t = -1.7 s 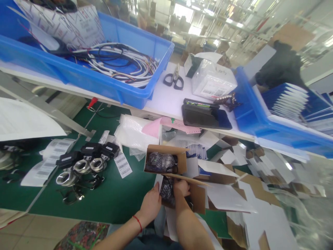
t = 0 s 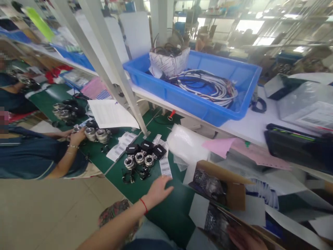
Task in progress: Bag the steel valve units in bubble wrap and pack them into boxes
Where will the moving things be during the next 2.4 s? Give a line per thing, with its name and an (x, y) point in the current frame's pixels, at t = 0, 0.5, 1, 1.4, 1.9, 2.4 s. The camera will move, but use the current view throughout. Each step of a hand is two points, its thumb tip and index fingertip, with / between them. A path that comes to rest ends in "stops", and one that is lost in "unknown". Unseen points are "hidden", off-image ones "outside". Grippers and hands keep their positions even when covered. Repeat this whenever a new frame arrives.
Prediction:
steel valve with black actuator: (154, 156) (155, 155) (164, 171) (166, 200) (171, 223) (172, 227)
left hand: (173, 188)/(174, 181) (165, 157)/(159, 144) (167, 174)/(162, 156) (164, 178)/(166, 172) (157, 189)/(169, 178) (161, 198)/(166, 181)

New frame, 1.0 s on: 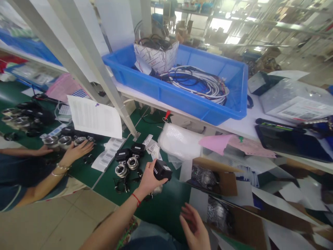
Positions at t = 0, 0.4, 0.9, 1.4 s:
steel valve with black actuator: (160, 175) (170, 208) (181, 234) (183, 237)
left hand: (165, 178)/(157, 160) (169, 188)/(166, 179) (164, 204)/(171, 185) (171, 215)/(170, 190)
right hand: (181, 216)/(184, 206) (177, 217)/(174, 205) unknown

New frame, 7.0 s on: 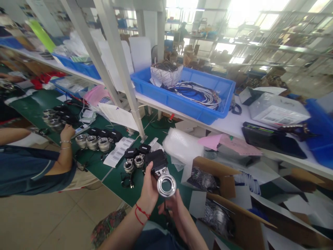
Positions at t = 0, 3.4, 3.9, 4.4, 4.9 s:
steel valve with black actuator: (162, 174) hidden hidden (165, 211) (161, 219)
clear bubble wrap bag: hidden hidden (131, 203) (113, 198) (128, 231)

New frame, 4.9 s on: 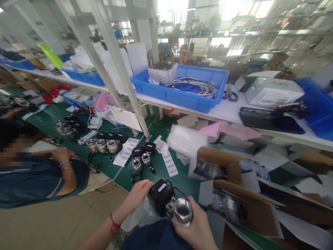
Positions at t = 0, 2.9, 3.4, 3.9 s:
steel valve with black actuator: (171, 203) hidden (275, 193) (279, 193)
clear bubble wrap bag: (142, 214) hidden (274, 193) (277, 192)
left hand: (154, 182)/(151, 193) (282, 169)/(279, 173) (281, 170)/(277, 174) (283, 172)/(280, 176)

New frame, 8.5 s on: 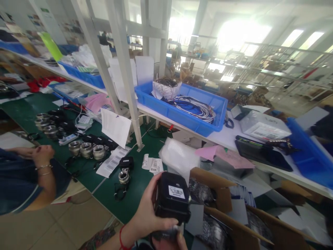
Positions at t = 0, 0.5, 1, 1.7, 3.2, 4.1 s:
steel valve with black actuator: (171, 212) (188, 223) (177, 210) (173, 197) (186, 207) (165, 227)
left hand: (174, 221)/(163, 174) (172, 233)/(175, 183) (181, 202)/(177, 189) (170, 182)/(170, 182) (173, 192)/(173, 183) unknown

